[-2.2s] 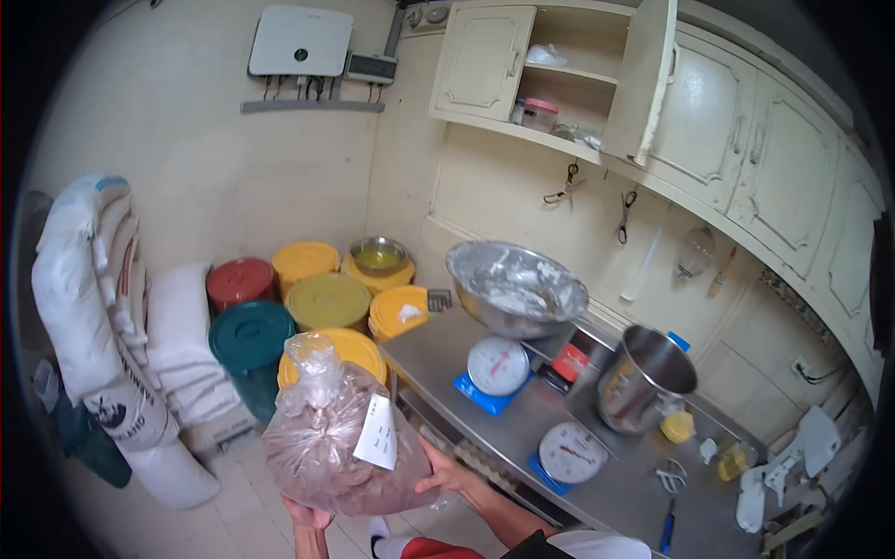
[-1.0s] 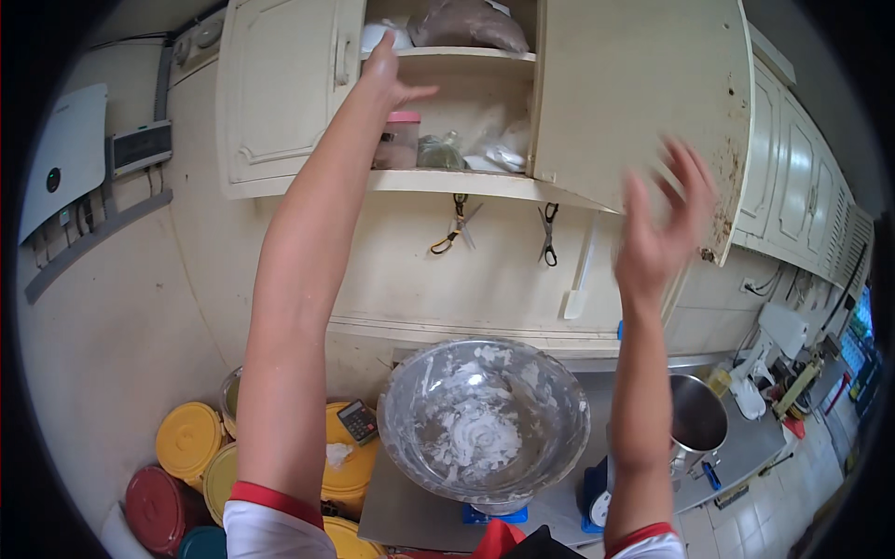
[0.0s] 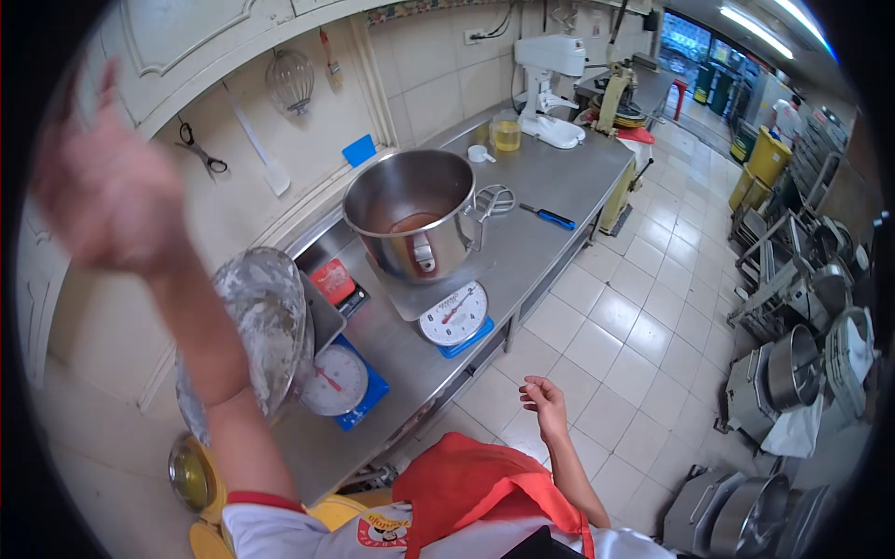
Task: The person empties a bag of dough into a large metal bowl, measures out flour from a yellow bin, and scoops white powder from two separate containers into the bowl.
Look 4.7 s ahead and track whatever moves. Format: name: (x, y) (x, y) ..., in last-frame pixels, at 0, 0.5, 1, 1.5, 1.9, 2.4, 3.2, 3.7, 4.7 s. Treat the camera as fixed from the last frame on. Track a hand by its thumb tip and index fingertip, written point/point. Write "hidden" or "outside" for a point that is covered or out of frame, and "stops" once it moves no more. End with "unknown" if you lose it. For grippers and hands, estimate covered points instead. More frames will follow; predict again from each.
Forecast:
steel bowl of yellow liquid: (190, 472) (190, 472) (190, 472) (190, 472) (190, 474) (191, 486) (205, 526) outside outside
right hand: (528, 387)/(524, 380) (479, 424)/(475, 411) (351, 516)/(346, 509) (222, 488)/(226, 492) (206, 479)/(208, 481) (210, 487)/(210, 487) (224, 520)/(222, 516) (237, 553)/(234, 551) outside

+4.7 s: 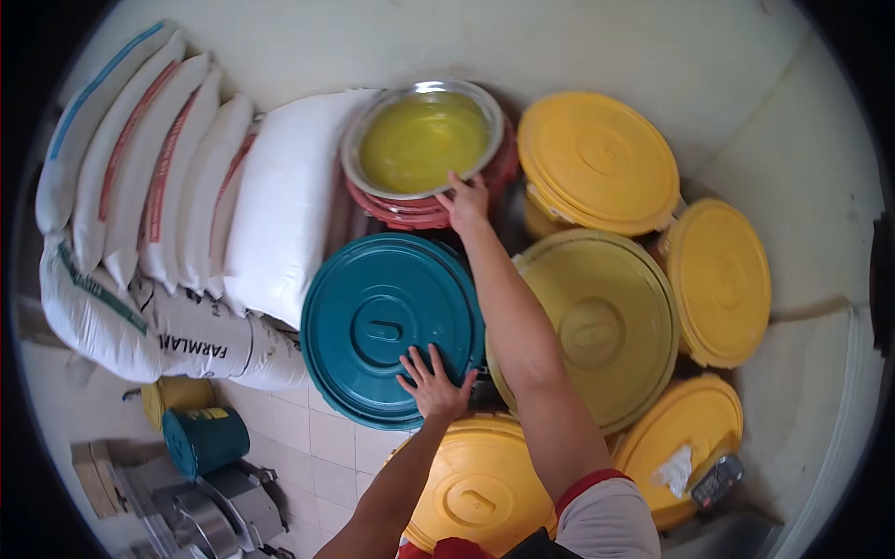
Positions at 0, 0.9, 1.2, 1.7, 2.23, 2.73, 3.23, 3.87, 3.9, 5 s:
steel bowl of yellow liquid: (422, 140) (400, 139) stops
yellow bin lid: (717, 282) (718, 274) (755, 254) (574, 238) (551, 222) stops
white plastic scoop: hidden hidden (701, 300) (701, 300) (677, 285) (693, 302) (684, 273) (684, 278) (679, 271) outside
right hand: (449, 172)/(461, 160) (703, 340)/(695, 333) (776, 279)/(774, 275) (514, 341)/(506, 336) (651, 285)/(660, 295) (675, 290)/(687, 298) (662, 289)/(669, 288) (691, 301)/(688, 305) (686, 298)/(684, 302) outside

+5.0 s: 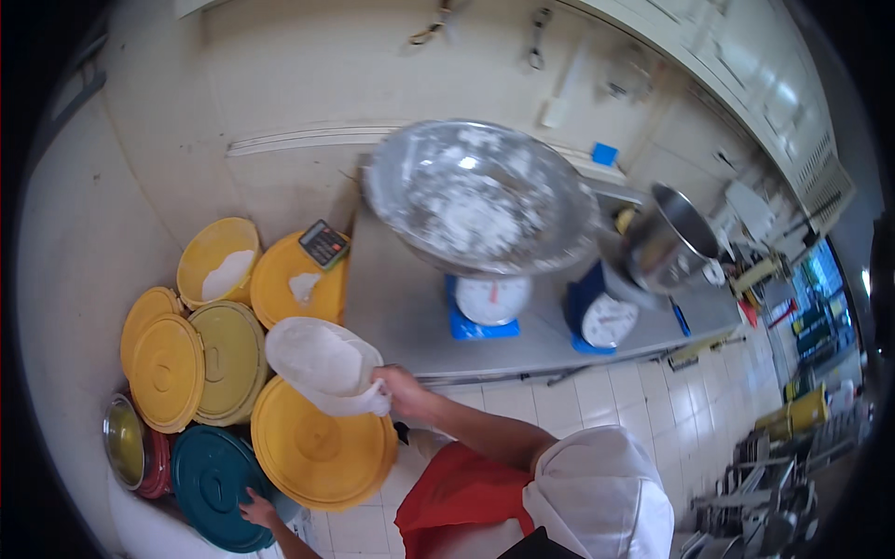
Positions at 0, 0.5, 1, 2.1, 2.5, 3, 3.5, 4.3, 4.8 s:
white plastic scoop: (327, 365) (588, 393) (730, 282) (712, 211) (704, 212) (701, 213) (700, 212) (702, 207) (702, 202)
left hand: (246, 487)/(235, 504) (408, 551)/(394, 558) (447, 474)/(424, 475) (444, 552)/(439, 552) outside (449, 557)/(446, 558) (455, 553)/(456, 555) (457, 548)/(452, 550) (456, 545)/(453, 547)
right hand: (369, 378)/(371, 384) (614, 420)/(609, 422) (767, 294)/(761, 303) (740, 200)/(743, 198) (729, 208)/(733, 206) (724, 210)/(729, 209) (726, 205)/(731, 205) (732, 201)/(735, 199) (733, 199)/(737, 197)

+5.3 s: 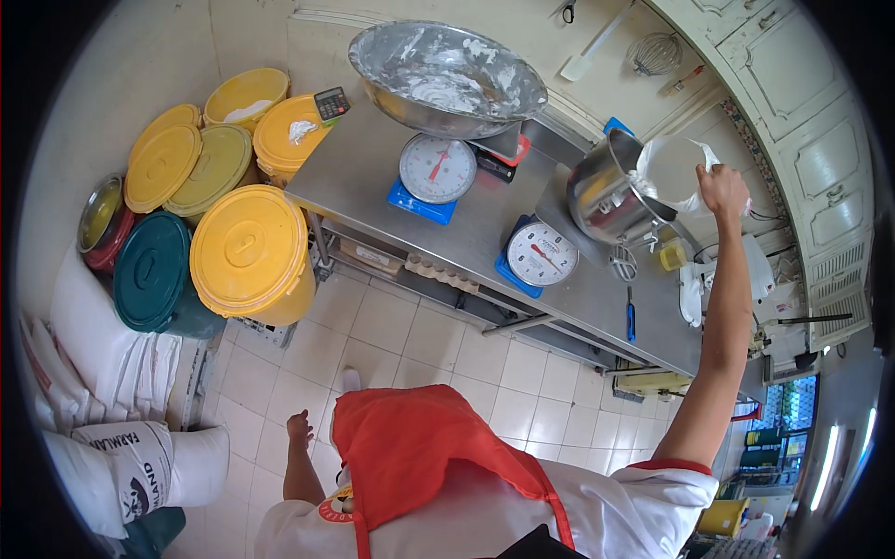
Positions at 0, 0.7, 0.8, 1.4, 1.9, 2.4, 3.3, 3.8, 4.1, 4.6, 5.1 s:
yellow bin lid: (162, 168) (162, 168) (162, 168) (162, 168) (162, 168) (162, 168) (162, 168) (162, 168) (162, 165) (237, 102) (244, 98)
white plastic scoop: (677, 175) (677, 160) (676, 159) (681, 160) (677, 162) (694, 167) (256, 138) (229, 79) (229, 79) hidden hidden
left hand: (307, 410)/(305, 414) (304, 396)/(304, 400) (307, 398)/(306, 402) (313, 411)/(313, 415) (320, 413)/(320, 418) (318, 410)/(319, 415) (258, 393)/(261, 399) (283, 410)/(288, 418) (246, 376)/(251, 389) (245, 349)/(250, 360) (253, 378)/(255, 381)
right hand: (701, 166)/(714, 176) (682, 165)/(700, 169) (679, 164)/(697, 165) (683, 162)/(701, 165) (683, 164)/(701, 170) (721, 156)/(738, 172) (268, 118)/(273, 133) (209, 143)/(211, 145) (189, 164)/(189, 172) (240, 133)/(243, 116) (211, 145)/(216, 140)

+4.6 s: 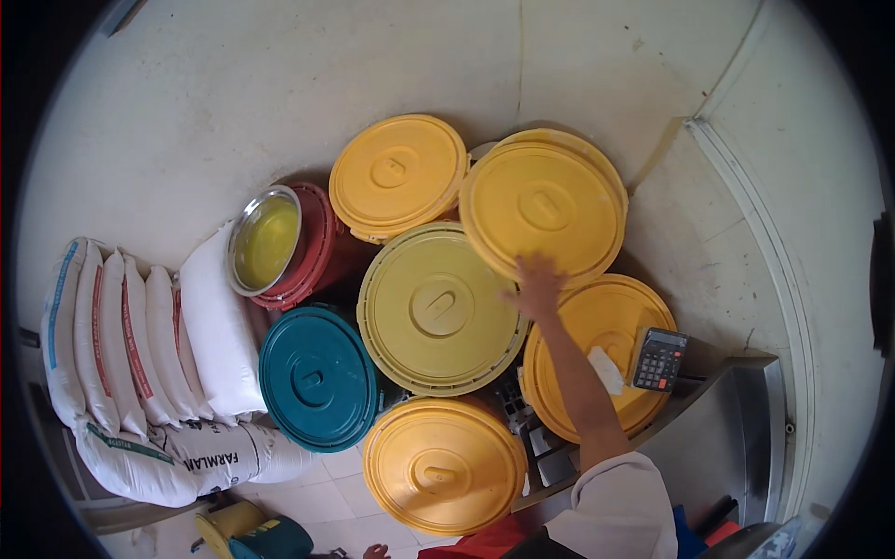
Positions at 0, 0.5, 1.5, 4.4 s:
left hand: (383, 541)/(382, 538) (376, 537)/(376, 530) outside unknown
right hand: (523, 284)/(539, 252) (465, 305)/(478, 290) outside unknown

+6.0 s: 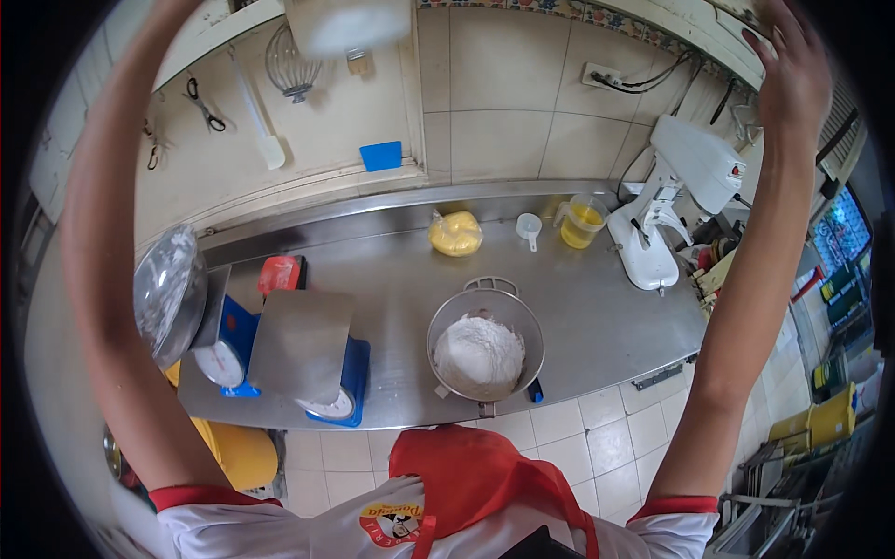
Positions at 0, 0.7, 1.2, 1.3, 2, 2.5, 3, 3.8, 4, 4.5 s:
plastic jar with yellow lid: (350, 24) (432, 272) stops
clear jar of white powder: hidden outside outside outside outside (634, 428) (532, 439) (273, 388) (288, 386) (386, 342)
teal jar lid: hidden outside outside outside hidden (607, 388) (493, 397) (269, 375) (270, 370) (283, 348)
cream cabinet door: (727, 21) outside outside outside hidden hidden hidden hidden hidden hidden
left hand: (291, 3)/outside (421, 269)/(424, 256) outside outside outside (569, 436)/(618, 349) (504, 417)/(494, 333) (294, 394)/(271, 316) (299, 356)/(276, 314) (326, 360)/(288, 315)

